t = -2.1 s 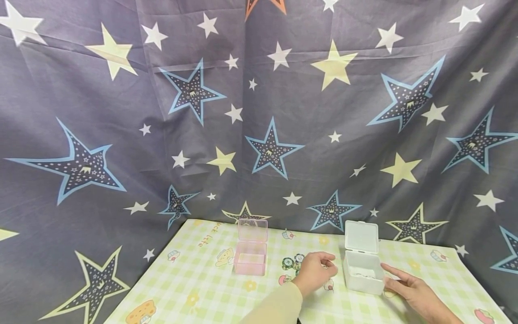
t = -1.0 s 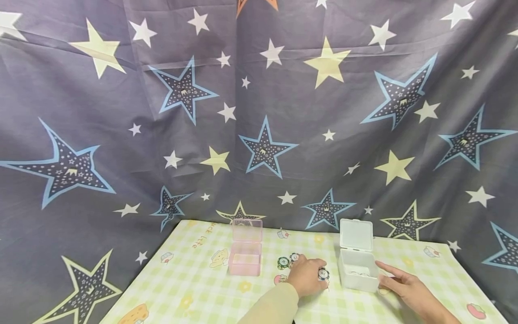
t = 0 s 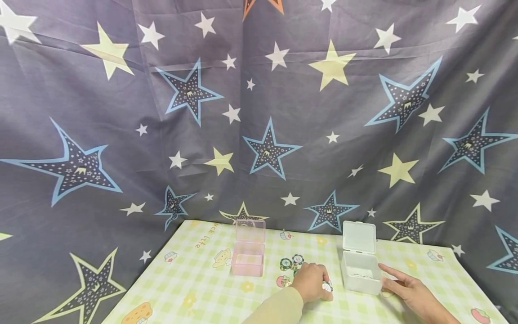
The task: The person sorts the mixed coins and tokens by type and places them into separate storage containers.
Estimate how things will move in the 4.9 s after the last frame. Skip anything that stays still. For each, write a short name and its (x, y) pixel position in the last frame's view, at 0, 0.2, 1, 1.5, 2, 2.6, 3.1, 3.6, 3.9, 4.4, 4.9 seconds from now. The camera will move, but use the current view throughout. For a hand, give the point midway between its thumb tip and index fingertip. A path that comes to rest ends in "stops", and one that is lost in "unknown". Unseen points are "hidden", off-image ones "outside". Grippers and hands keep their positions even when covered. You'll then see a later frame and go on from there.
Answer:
black and white poker chip: (327, 286) (327, 287) (328, 291) (329, 292) (330, 292) (334, 274) (339, 268) (341, 266) (341, 265) (345, 265) (346, 266)
left hand: (322, 289) (322, 288) (321, 289) (321, 289) (322, 289) (326, 272) (329, 264) (332, 263) (333, 262) (336, 262) (339, 264)

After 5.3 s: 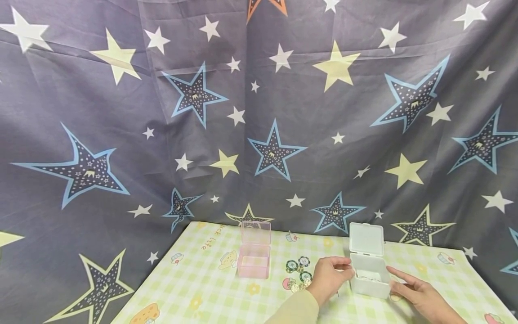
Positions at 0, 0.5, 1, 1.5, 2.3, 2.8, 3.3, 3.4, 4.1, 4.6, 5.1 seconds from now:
green and white poker chip: (306, 277) (306, 277) (306, 277) (306, 277) (309, 274) (309, 276) (309, 277) (309, 276) (312, 267) (314, 264) (317, 265)
left hand: (346, 265) (341, 265) (309, 259) (298, 270) (301, 274) (302, 271) (300, 274) (300, 274) (303, 264) (305, 262) (308, 263)

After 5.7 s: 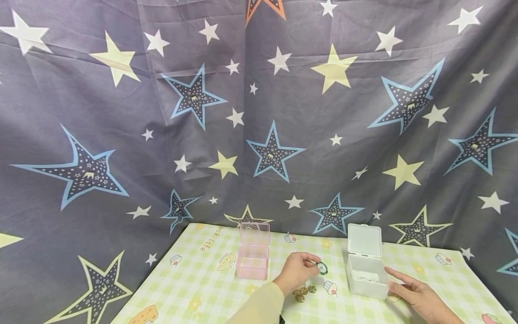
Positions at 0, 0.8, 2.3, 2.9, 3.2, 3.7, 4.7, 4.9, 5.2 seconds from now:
green and white poker chip: (322, 268) (338, 270) hidden hidden hidden hidden hidden hidden hidden
green and white poker chip: hidden (290, 267) (290, 267) (292, 266) (292, 265) (293, 267) (302, 266) (304, 265) (307, 263)
left hand: (312, 266) (329, 267) (324, 266) (285, 263) (285, 269) (285, 269) (292, 263) (296, 262) (299, 260)

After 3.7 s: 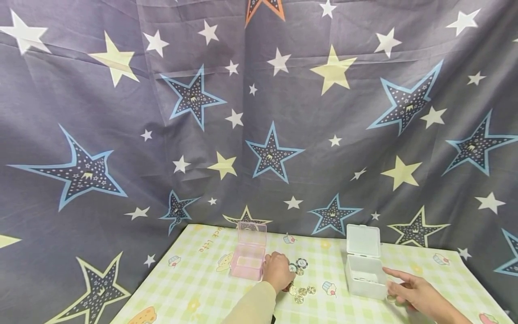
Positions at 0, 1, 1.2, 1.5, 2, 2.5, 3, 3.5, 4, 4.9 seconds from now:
green and white poker chip: (292, 268) (302, 266) (304, 266) (306, 264) (321, 265) (341, 271) (346, 272) (349, 270) hidden hidden
left hand: (284, 270) (292, 264) (295, 262) (298, 261) (311, 262) (331, 267) (337, 268) (339, 267) (341, 267) (296, 260)

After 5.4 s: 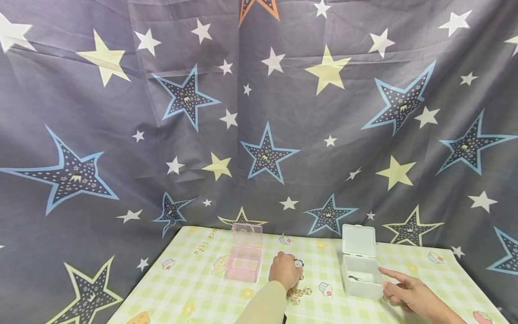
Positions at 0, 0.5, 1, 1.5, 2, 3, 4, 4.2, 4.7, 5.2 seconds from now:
black and white poker chip: (298, 264) (299, 264) (299, 263) (300, 263) (306, 263) (339, 268) hidden hidden hidden hidden
left hand: (290, 261) (290, 262) (291, 262) (291, 260) (298, 260) (328, 264) (323, 259) (314, 253) (284, 246) (230, 255)

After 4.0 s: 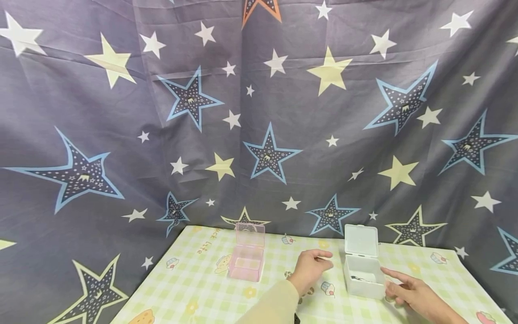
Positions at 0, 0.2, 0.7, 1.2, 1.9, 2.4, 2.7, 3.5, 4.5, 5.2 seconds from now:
left hand: (326, 259) (316, 252) (286, 246) (233, 254) (226, 254) (232, 261) stops
right hand: (376, 271) (377, 271) (377, 270) (377, 269) (350, 267) (321, 274) (307, 269) (295, 276) stops

